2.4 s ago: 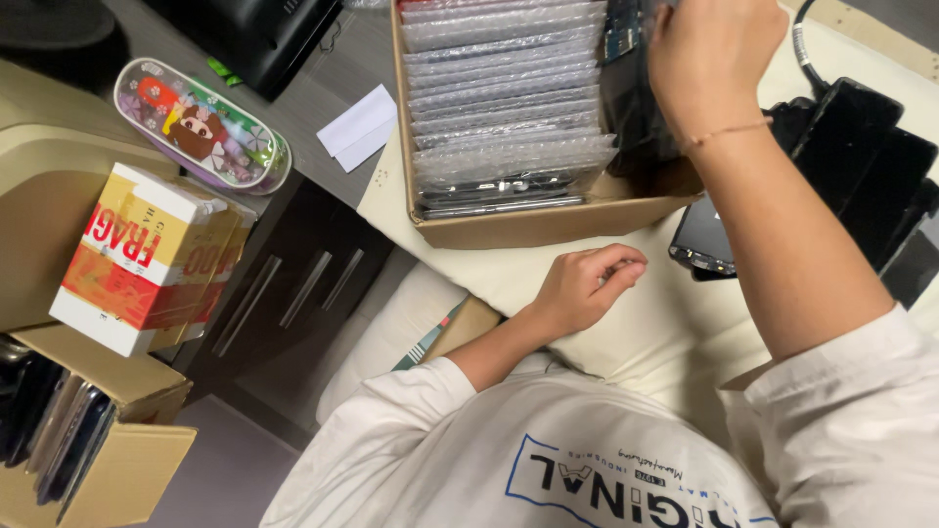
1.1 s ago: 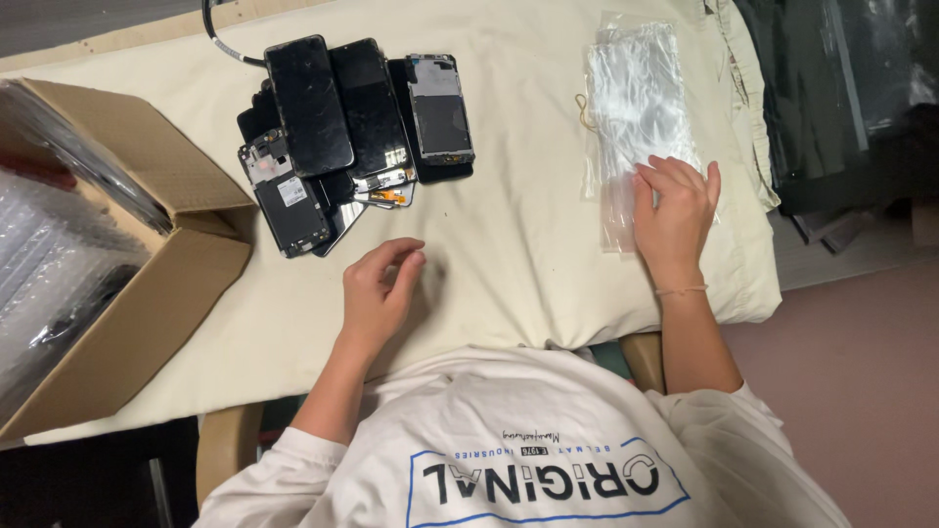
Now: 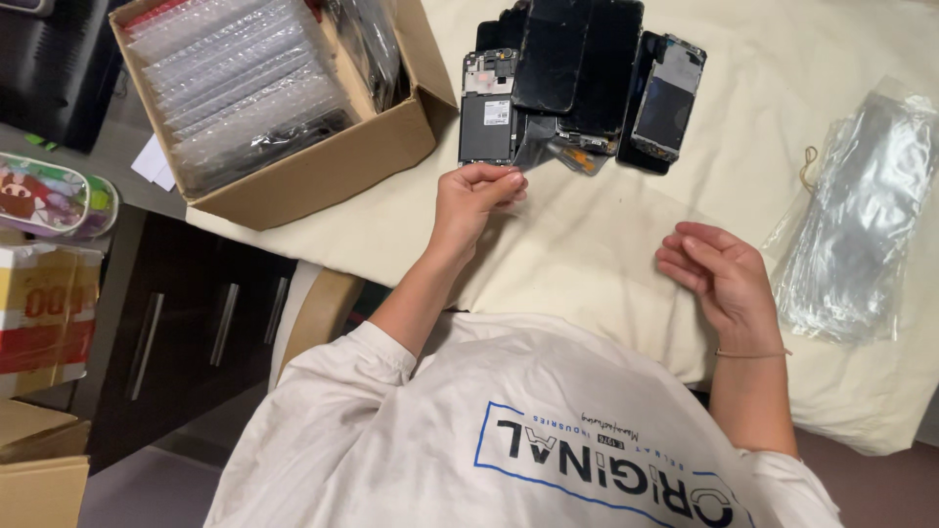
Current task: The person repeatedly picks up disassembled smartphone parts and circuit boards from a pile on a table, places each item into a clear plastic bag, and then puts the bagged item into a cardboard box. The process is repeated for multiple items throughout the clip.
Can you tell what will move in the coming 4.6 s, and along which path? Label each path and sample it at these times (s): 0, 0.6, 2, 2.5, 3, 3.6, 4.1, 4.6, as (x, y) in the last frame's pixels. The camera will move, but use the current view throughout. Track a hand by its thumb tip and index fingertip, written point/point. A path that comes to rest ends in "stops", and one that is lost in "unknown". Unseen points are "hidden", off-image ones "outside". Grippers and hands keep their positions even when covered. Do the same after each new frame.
phone frame with white labels: (668, 98) (668, 98) (783, 100) (739, 186) (730, 194) (698, 210) (636, 236) (612, 241)
clear plastic bag: (602, 213) (511, 250) (547, 247) (552, 247) (554, 245) (560, 241) (569, 240) (562, 244)
left hand: (519, 178)/(518, 174) (549, 239)/(542, 156) (627, 201)/(637, 204) (636, 212)/(647, 200) (636, 196)/(644, 194) (648, 214)/(656, 197) (651, 209)/(661, 199) (666, 224)/(677, 213)
right hand: (695, 235)/(680, 231) (589, 251)/(597, 234) (782, 127)/(794, 118) (734, 214)/(750, 206) (725, 215)/(740, 204) (696, 226)/(715, 211) (698, 227)/(707, 214) (649, 245)/(668, 215)

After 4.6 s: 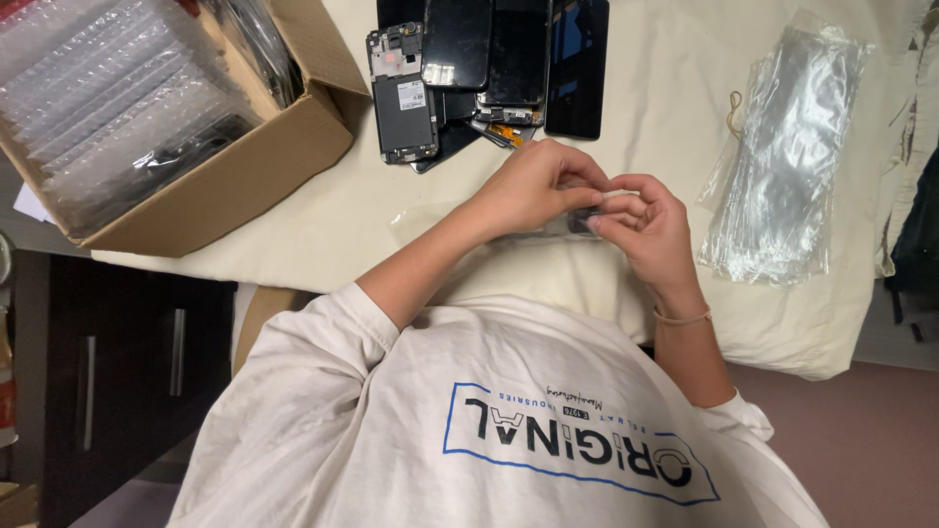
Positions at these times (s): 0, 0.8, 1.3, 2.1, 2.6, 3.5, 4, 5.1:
phone frame with white labels: (550, 223) (527, 226) (522, 203) (518, 178) (538, 178) (540, 183) (513, 162) (340, 171)
clear plastic bag: (506, 229) (549, 215) (557, 198) (562, 159) (575, 147) (546, 175) (518, 156) (356, 156)
left hand: (598, 202)/(608, 188) (446, 222)/(447, 220) (444, 197)/(448, 193) (519, 191)/(521, 139) (520, 158)/(529, 148) (557, 150)/(566, 140) (462, 126)/(472, 120) (229, 155)/(212, 121)
right hand: (589, 221)/(604, 188) (632, 193)/(641, 185) (674, 179)/(685, 172) (571, 126)/(582, 116) (603, 162)/(606, 164) (570, 196)/(573, 180) (588, 157)/(596, 174) (373, 141)/(377, 131)

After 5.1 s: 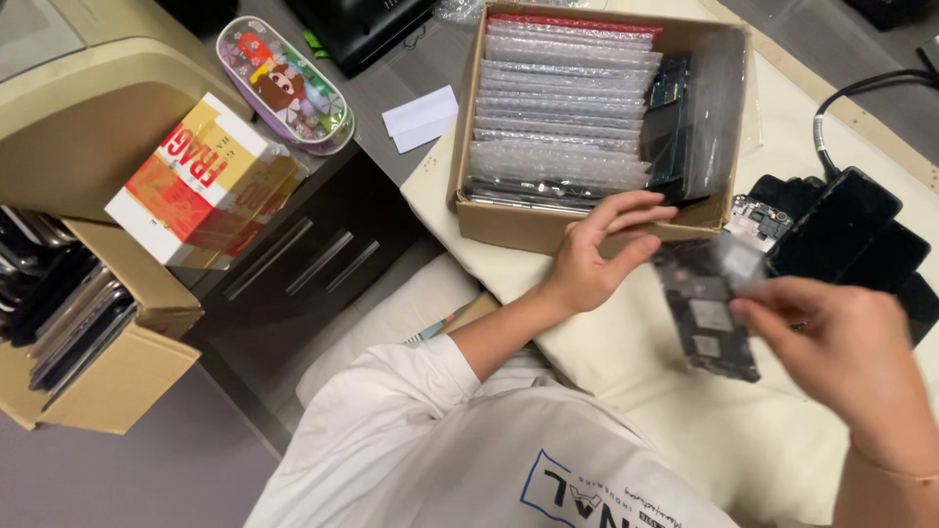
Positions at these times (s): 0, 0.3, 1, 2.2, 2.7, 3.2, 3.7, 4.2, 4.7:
phone frame with white labels: (704, 309) (760, 137) (678, 118) (759, 184) stops
clear plastic bag: (710, 301) (768, 144) (681, 112) (766, 183) stops
black phone screen: (882, 335) (882, 335) (882, 335) (882, 335) (882, 335) (882, 335) (882, 335) (893, 337) (911, 342)
clear plastic bag: hidden hidden hidden outside outside (776, 418) (726, 383) (730, 394) (692, 367)
left hand: (658, 250)/(663, 217) (681, 306)/(681, 295) (685, 300)/(682, 292) (706, 373)/(701, 370) (875, 458)/(845, 413) (754, 341)/(758, 326) (668, 314)/(662, 290) (678, 348)/(682, 287) (781, 414)/(798, 392)
right hand: (743, 306)/(746, 298) (793, 125)/(801, 132) (689, 107)/(703, 97) outside outside outside/(863, 468) (820, 438)/(819, 432) (845, 362)/(894, 398) (903, 384)/(924, 387)

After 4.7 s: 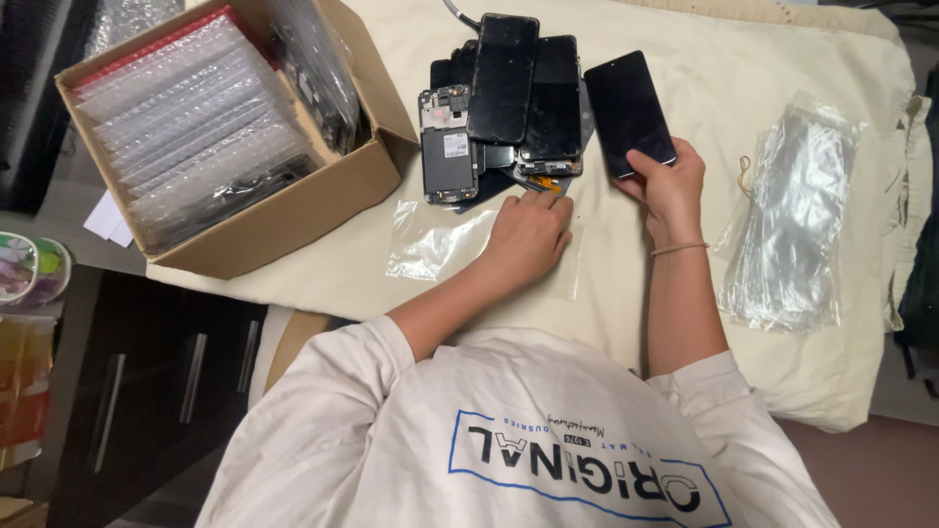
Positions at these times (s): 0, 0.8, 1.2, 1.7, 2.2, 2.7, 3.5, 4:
black phone screen: (629, 114) (670, 242) (670, 240) (648, 256) (599, 262) (629, 240) (574, 239) (569, 240)
clear plastic bag: (481, 249) (488, 257) (494, 263) (508, 255) (522, 250) (577, 230) (550, 228) (549, 228)
left hand: (563, 239)/(566, 212) (579, 233)/(587, 228) (577, 229)/(591, 219) (591, 217)/(602, 204) (604, 242)/(626, 219) (437, 140)/(511, 161) (473, 166)/(567, 175) (464, 169)/(572, 177)
right hand: (632, 151)/(651, 143) (728, 252)/(728, 247) (726, 249)/(728, 242) (700, 257)/(699, 243) (653, 255)/(640, 238) (689, 245)/(671, 225) (624, 254)/(610, 236) (626, 263)/(626, 243)

